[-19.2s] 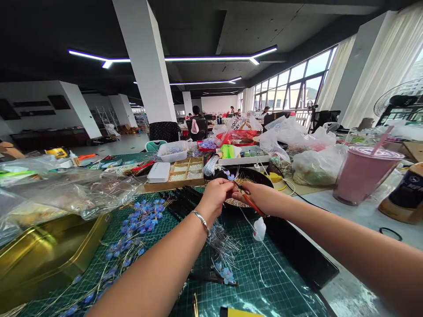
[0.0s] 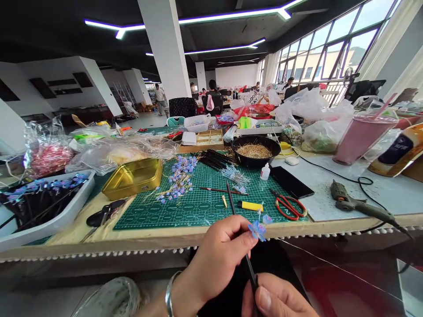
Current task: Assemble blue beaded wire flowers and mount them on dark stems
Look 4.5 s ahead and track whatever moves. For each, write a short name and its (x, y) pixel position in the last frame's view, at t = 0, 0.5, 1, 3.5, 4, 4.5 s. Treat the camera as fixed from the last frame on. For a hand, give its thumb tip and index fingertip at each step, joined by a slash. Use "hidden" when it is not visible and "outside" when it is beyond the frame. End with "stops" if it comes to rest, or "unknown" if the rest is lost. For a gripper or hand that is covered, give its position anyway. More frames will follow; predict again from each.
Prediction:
blue beaded wire flower: (258, 229) (265, 232) (260, 226) (250, 231) (251, 230) (240, 224)
dark wooden stem: (249, 262) (247, 247) (242, 253) (232, 254) (233, 255) (222, 244)
gray-green hot glue gun: (349, 200) (349, 200) (349, 200) hidden hidden (363, 197)
left hand: (259, 234)/(257, 244) (258, 234)/(259, 246) (254, 227)/(254, 239) (244, 234)/(241, 246) (245, 233)/(242, 245) (238, 224)/(235, 236)

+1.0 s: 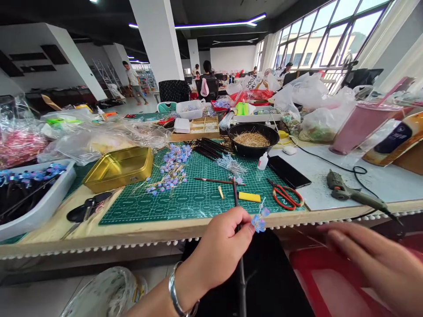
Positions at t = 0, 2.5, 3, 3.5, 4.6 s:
blue beaded wire flower: (259, 221) (249, 228) (250, 227) (237, 220) (261, 252)
dark wooden stem: (240, 251) (229, 254) (230, 254) (218, 242) (234, 262)
gray-green hot glue gun: (346, 188) hidden hidden (360, 187) (334, 186)
left hand: (254, 223)/(253, 235) (242, 231)/(239, 245) (243, 230)/(240, 244) (236, 220)/(232, 233) (264, 251)/(247, 263)

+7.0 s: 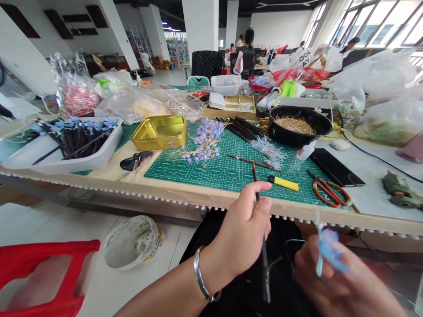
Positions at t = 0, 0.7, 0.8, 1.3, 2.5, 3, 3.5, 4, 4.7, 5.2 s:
blue beaded wire flower: (329, 250) (337, 242) (340, 242) (343, 233) (302, 266) (301, 261) (305, 264) (309, 269) (305, 268) (302, 251)
dark wooden stem: (262, 236) (304, 231) (308, 231) (286, 222) (284, 220) (283, 219) (286, 219) (290, 223) (288, 223) (278, 207)
left hand: (270, 196)/(274, 190) (288, 203)/(277, 189) (297, 214)/(294, 208) (304, 228)/(300, 226) (300, 231)/(298, 227) (298, 227)/(298, 224) (303, 230)/(301, 227) (304, 232)/(303, 230) (305, 233)/(302, 233) (292, 217)/(293, 216)
right hand: (323, 248)/(312, 268) (315, 237)/(306, 252) (319, 237)/(312, 254) (333, 245)/(321, 250) (311, 267)/(318, 296) (305, 263)/(313, 285) (307, 263)/(310, 281) (310, 270)/(311, 285) (305, 267)/(310, 283) (312, 256)/(324, 282)

